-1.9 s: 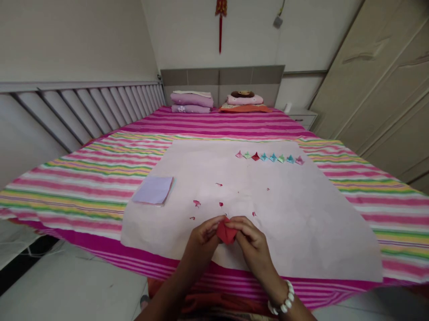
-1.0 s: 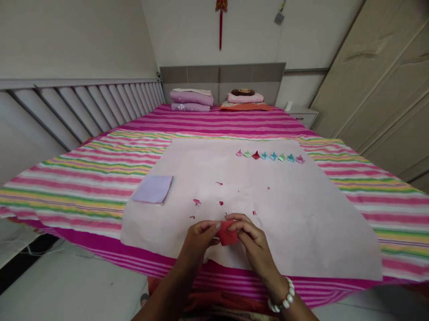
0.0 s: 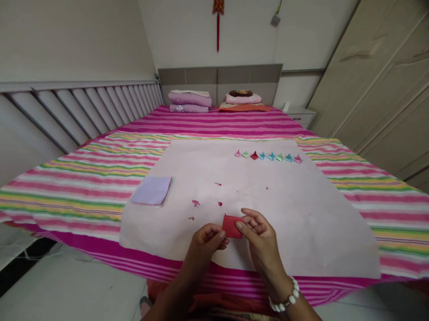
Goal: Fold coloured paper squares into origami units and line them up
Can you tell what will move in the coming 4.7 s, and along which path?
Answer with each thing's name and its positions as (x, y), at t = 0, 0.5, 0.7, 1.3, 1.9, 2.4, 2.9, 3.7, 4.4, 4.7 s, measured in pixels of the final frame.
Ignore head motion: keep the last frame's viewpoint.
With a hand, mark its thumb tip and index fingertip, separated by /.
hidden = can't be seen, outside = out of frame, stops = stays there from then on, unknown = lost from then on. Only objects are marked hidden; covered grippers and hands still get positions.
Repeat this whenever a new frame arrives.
red folded origami paper: (233, 226) (227, 235) (227, 238) (235, 238) (237, 239) (238, 240) (238, 239) (231, 236) (226, 244) (225, 243)
left hand: (227, 231)/(225, 236) (226, 224)/(225, 236) (224, 223)/(218, 242) (231, 225)/(221, 242) unknown
right hand: (238, 222)/(241, 214) (230, 229)/(233, 227) (230, 231)/(232, 227) (237, 226)/(240, 230) unknown

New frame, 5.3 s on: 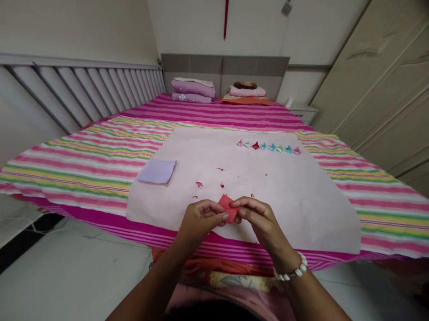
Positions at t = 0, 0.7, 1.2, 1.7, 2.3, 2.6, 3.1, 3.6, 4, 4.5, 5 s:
red folded origami paper: (229, 209) (227, 210) (227, 205) (227, 206) (230, 211) (227, 212) (229, 214) (226, 216) (229, 218) (230, 220) (231, 215)
left hand: (230, 215)/(223, 212) (227, 210)/(216, 195) (227, 208)/(220, 198) (226, 209)/(223, 220) (218, 204)/(224, 209) (226, 212)/(228, 213) (225, 211)/(230, 214) (224, 212)/(226, 208) (225, 211)/(230, 210) (230, 214)/(227, 216) (233, 217)/(227, 198)
right hand: (236, 210)/(232, 206) (229, 211)/(232, 195) (234, 206)/(235, 189) (242, 204)/(233, 195) (233, 210)/(234, 213) (230, 212)/(231, 216) (230, 212)/(232, 213) (230, 213)/(231, 209) (236, 213)/(236, 211) (235, 219)/(231, 218) (235, 218)/(236, 218)

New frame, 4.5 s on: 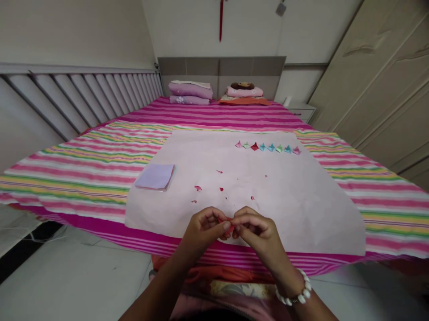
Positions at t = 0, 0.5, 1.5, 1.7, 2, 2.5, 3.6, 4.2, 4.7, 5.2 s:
red folded origami paper: (229, 226) (230, 221) (229, 226) (228, 226) (227, 222) (229, 215) (233, 223) (231, 215) (228, 218) (232, 218)
left hand: (229, 221)/(226, 223) (232, 223)/(226, 203) (230, 215)/(231, 226) (228, 211)/(228, 230) (224, 205)/(222, 225) (229, 212)/(229, 223) (227, 220)/(228, 225) (234, 221)/(239, 218) (227, 221)/(233, 209) (232, 223)/(230, 208)
right hand: (235, 226)/(231, 224) (234, 224)/(236, 224) (231, 219)/(234, 227) (230, 221)/(233, 229) (229, 218)/(231, 224) (234, 215)/(240, 226) (234, 217)/(234, 222) (231, 218)/(228, 218) (235, 219)/(225, 217) (242, 222)/(232, 221)

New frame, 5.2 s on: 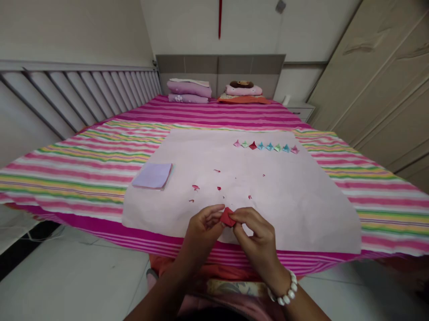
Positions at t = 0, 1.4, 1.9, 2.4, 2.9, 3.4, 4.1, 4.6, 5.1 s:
left hand: (229, 222)/(226, 207) (224, 217)/(226, 217) (226, 218)/(227, 221) (222, 220)/(225, 212) (226, 222)/(228, 218) (227, 217)/(228, 220) (227, 214)/(226, 224) (226, 204)/(226, 218) (234, 206)/(225, 217)
right hand: (238, 221)/(228, 220) (227, 217)/(229, 218) (229, 217)/(233, 223) (229, 220)/(226, 216) (229, 221)/(232, 220) (223, 225)/(228, 228) (221, 227)/(224, 237) (226, 221)/(229, 229) (226, 220)/(228, 230)

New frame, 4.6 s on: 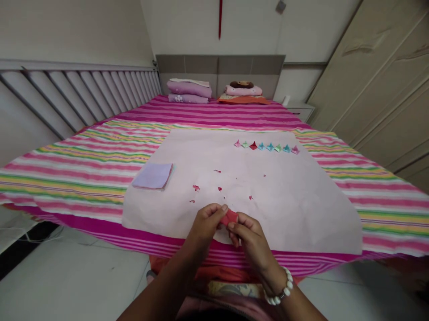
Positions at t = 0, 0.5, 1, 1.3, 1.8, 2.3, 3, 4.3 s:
red folded origami paper: (229, 218) (232, 219) (236, 214) (236, 215) (236, 218) (235, 226) (234, 224) (238, 217)
left hand: (227, 205)/(227, 219) (235, 207)/(226, 218) (229, 205)/(229, 208) (232, 216)/(229, 215) (237, 222)/(233, 217) (238, 224)/(234, 225) (235, 222)/(233, 227) (237, 214)/(234, 220)
right hand: (227, 222)/(230, 231) (227, 221)/(229, 231) (234, 217)/(234, 228) (233, 220)/(234, 219) (236, 222)/(240, 217) (236, 227)/(239, 225) (239, 227)/(241, 226) (239, 220)/(242, 209)

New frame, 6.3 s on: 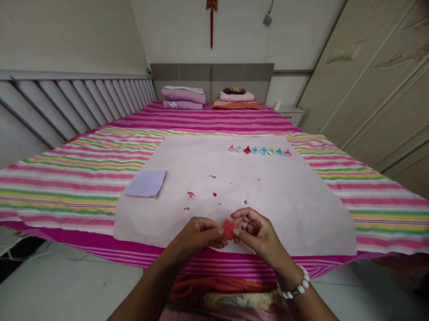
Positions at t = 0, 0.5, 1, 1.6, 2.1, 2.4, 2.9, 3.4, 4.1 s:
left hand: (228, 229)/(228, 237) (227, 227)/(226, 222) (226, 229)/(223, 226) (225, 226)/(219, 231) (227, 232)/(213, 232) (227, 235)/(215, 234) (225, 227)/(216, 225) (228, 228)/(220, 223) (226, 221)/(227, 231)
right hand: (233, 229)/(233, 219) (235, 228)/(234, 226) (231, 232)/(230, 227) (232, 232)/(230, 231) (233, 228)/(226, 218) (226, 232)/(225, 216) (226, 229)/(227, 213) (230, 227)/(232, 234) (231, 223)/(233, 233)

